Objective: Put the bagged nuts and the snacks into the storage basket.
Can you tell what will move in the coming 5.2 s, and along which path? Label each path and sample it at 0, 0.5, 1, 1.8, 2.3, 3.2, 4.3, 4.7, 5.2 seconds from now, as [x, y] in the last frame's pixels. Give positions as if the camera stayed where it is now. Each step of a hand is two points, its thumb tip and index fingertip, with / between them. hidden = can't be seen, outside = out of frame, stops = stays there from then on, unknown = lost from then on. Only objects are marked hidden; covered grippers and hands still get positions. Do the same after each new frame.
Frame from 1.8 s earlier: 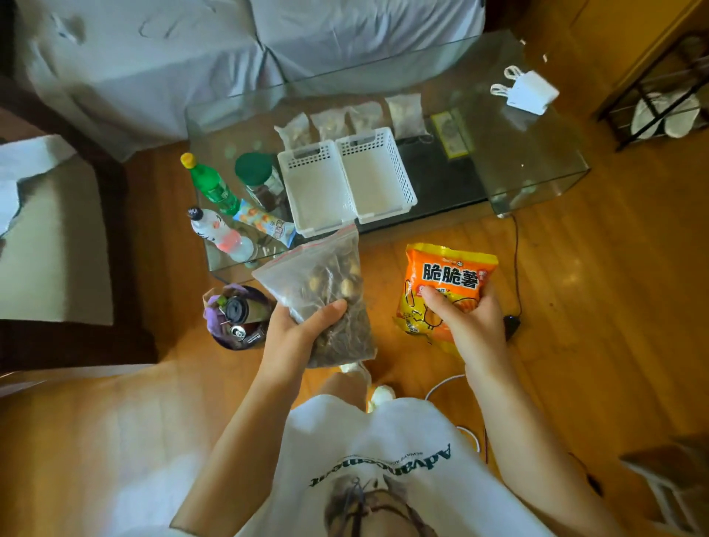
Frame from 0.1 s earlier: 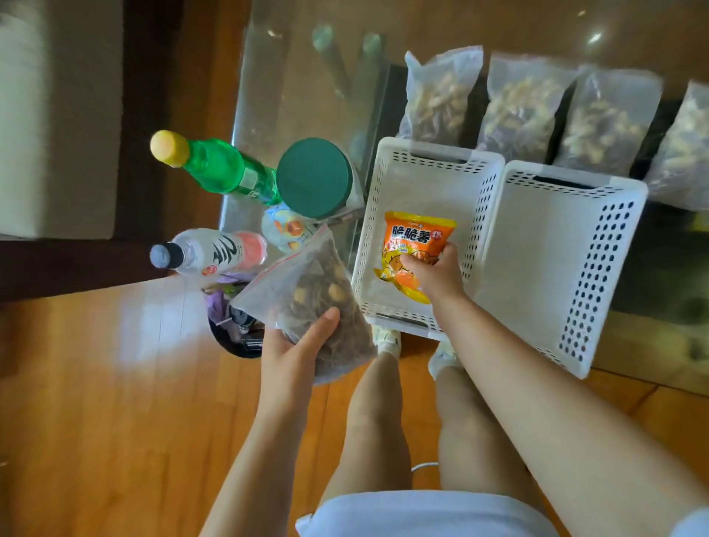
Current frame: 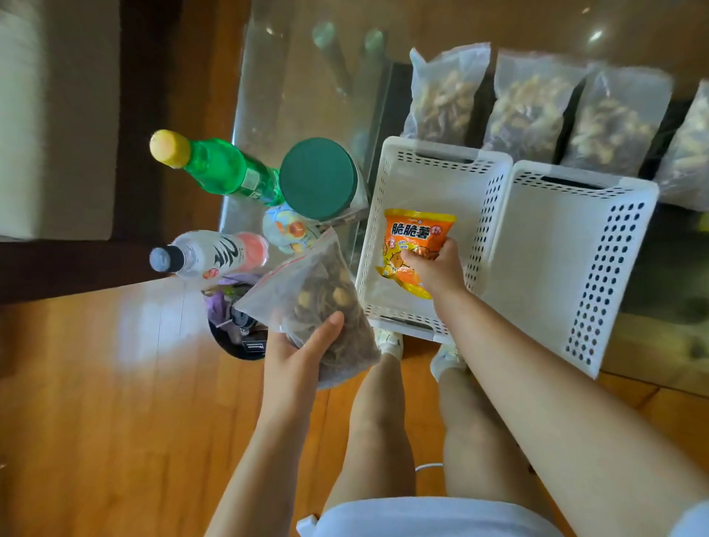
clear bag of nuts: [314, 310] [369, 280] [618, 277] [576, 272] [595, 268] [559, 193] [570, 185] stops
clear bag of nuts: [532, 105] [532, 105] [532, 105] [532, 105] [532, 105] [532, 105] [518, 119] [532, 114] [542, 84]
left hand: [350, 322]/[323, 292] [396, 306]/[377, 268] [598, 266]/[606, 242] [557, 257]/[547, 256] [500, 280]/[481, 241] [477, 279]/[464, 252] [426, 80]/[466, 23] [465, 67]/[450, 59] [435, 52]/[423, 63]
right hand: [402, 250]/[424, 238] [430, 226]/[427, 221] [686, 264]/[685, 261] [622, 280]/[621, 278] [639, 252]/[630, 263] [584, 178]/[580, 185] [554, 71]/[541, 45] [535, 88]/[539, 75] [560, 65]/[563, 66]

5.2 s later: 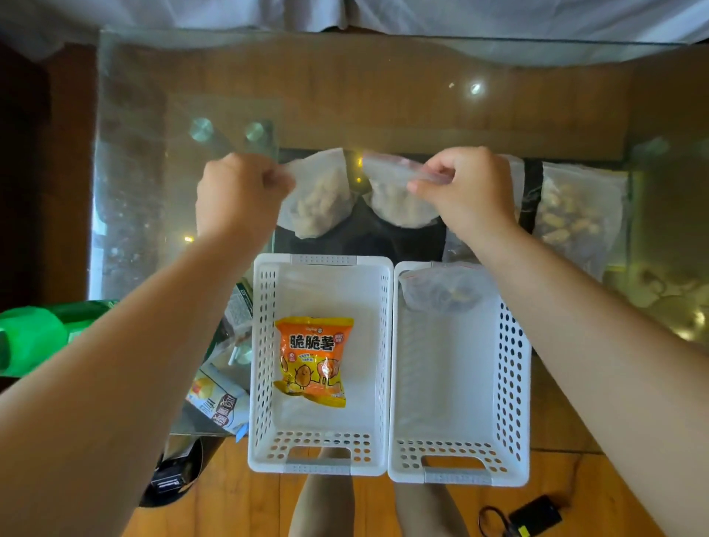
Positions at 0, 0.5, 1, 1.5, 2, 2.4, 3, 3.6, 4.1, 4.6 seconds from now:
clear bag of nuts: [316, 196] [312, 191] [311, 194] [321, 183] [468, 313] [490, 385] [455, 344] [447, 332] [441, 323] [441, 323]
clear bag of nuts: [401, 190] [406, 189] [408, 181] [459, 174] [652, 316] [567, 437] [438, 394] [440, 389] [435, 370] [435, 370]
left hand: [282, 175]/[275, 182] [294, 175]/[296, 198] [310, 166]/[301, 190] [296, 155]/[296, 161] [420, 283]/[442, 247] [484, 370]/[489, 347] [457, 330]/[451, 326] [422, 313]/[424, 309] [380, 282]/[407, 269] [427, 214]/[434, 202]
right hand: [410, 177]/[413, 176] [410, 174]/[424, 178] [416, 175]/[426, 176] [481, 182]/[504, 207] outside [628, 465]/[604, 438] [467, 392]/[450, 379] [454, 432]/[439, 417] [422, 386]/[423, 320] [427, 357]/[431, 282]

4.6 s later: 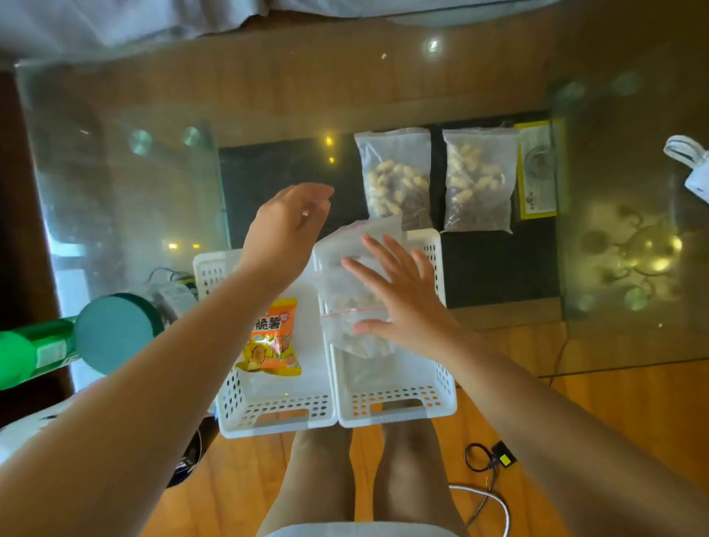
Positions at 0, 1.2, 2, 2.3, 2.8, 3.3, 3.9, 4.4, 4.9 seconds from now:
clear bag of nuts: [395, 177] [418, 180] [400, 174] [405, 190] [399, 192] [449, 185] [428, 424] [394, 378] [378, 361]
clear bag of nuts: [480, 179] [497, 211] [483, 217] [483, 195] [492, 193] [524, 245] [502, 350] [464, 343] [456, 337]
left hand: [320, 199]/[329, 187] [407, 177]/[407, 171] [381, 159]/[377, 180] [407, 173]/[390, 173] [396, 180]/[385, 204] [416, 171]/[410, 226] [421, 439]/[432, 415] [378, 384]/[367, 405] [363, 355]/[374, 340]
right hand: [347, 320]/[343, 257] [501, 209]/[517, 208] [505, 205]/[501, 203] [497, 210]/[503, 206] [498, 207]/[508, 196] [541, 248]/[552, 271] [525, 379]/[520, 364] [475, 362]/[480, 357] [469, 356]/[472, 354]

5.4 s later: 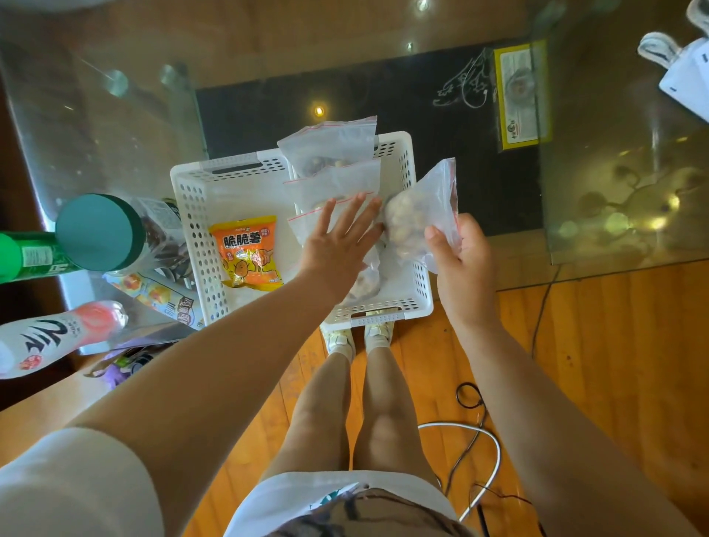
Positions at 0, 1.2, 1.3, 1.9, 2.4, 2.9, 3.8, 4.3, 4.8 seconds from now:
clear bag of nuts: [422, 217] [407, 227] stops
long light-blue snack packet: [155, 297] [155, 297] [155, 297] [155, 297] [155, 297] [139, 285] [252, 252] [257, 234] [260, 247]
white and pink drink bottle with dark cap: [58, 338] [58, 338] [58, 338] [58, 338] [58, 338] [42, 339] [99, 318] [106, 314] [108, 313]
left hand: [369, 259]/[384, 211] [350, 300]/[332, 244] [349, 298]/[330, 248] [341, 275]/[331, 224] [120, 327]/[110, 291] outside [50, 320]/[47, 299] [59, 316]/[53, 294] [60, 316]/[52, 293]
right hand: [431, 226]/[433, 225] [380, 251]/[365, 212] [385, 246]/[388, 194] [386, 244]/[391, 188] [214, 298]/[200, 277] [169, 320]/[157, 306] [261, 284]/[257, 241] [275, 292]/[267, 247] [263, 285]/[277, 236]

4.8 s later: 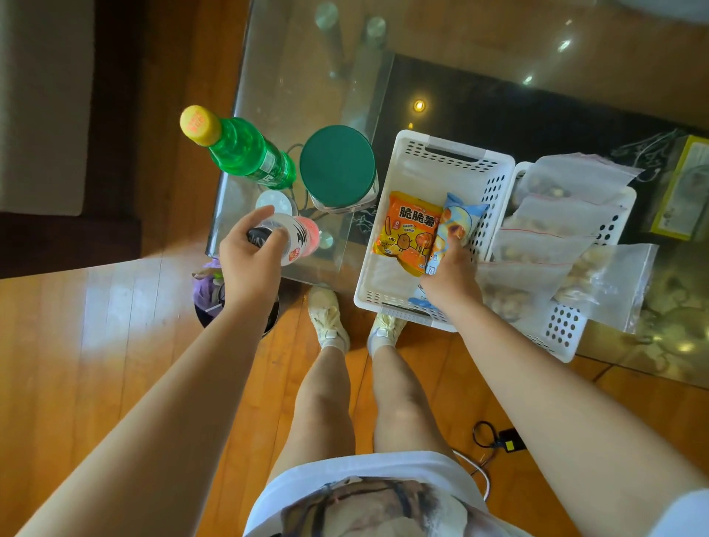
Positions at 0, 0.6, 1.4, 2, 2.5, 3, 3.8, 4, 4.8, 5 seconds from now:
long light-blue snack packet: [452, 238] [434, 232] stops
white and pink drink bottle with dark cap: [288, 238] [284, 240] [228, 249] [229, 240] [217, 232] [275, 166] [301, 172] [302, 171] stops
green bottle with yellow cap: [244, 150] [244, 150] [244, 150] [244, 150] [254, 155] [347, 171] [357, 179] stops
clear jar with dark green lid: [339, 168] [332, 169] [312, 241] [329, 254] [329, 254] [329, 254] [329, 254] [329, 254] [328, 239] [328, 237]
left hand: [280, 229]/[273, 204] [284, 247]/[273, 212] [215, 249]/[208, 218] [217, 234]/[218, 204] [213, 228]/[210, 202] [281, 154]/[282, 125] [307, 147]/[318, 131] [305, 146]/[292, 122] [323, 249]/[319, 224] [324, 247]/[318, 222]
right hand: [422, 271]/[451, 230] [308, 194]/[347, 111] [325, 276]/[289, 210] [256, 251]/[273, 163] [220, 164]/[219, 130] [322, 174]/[332, 139] [333, 180]/[346, 145] [332, 190]/[356, 139] [331, 185]/[355, 144] [334, 176]/[349, 152]

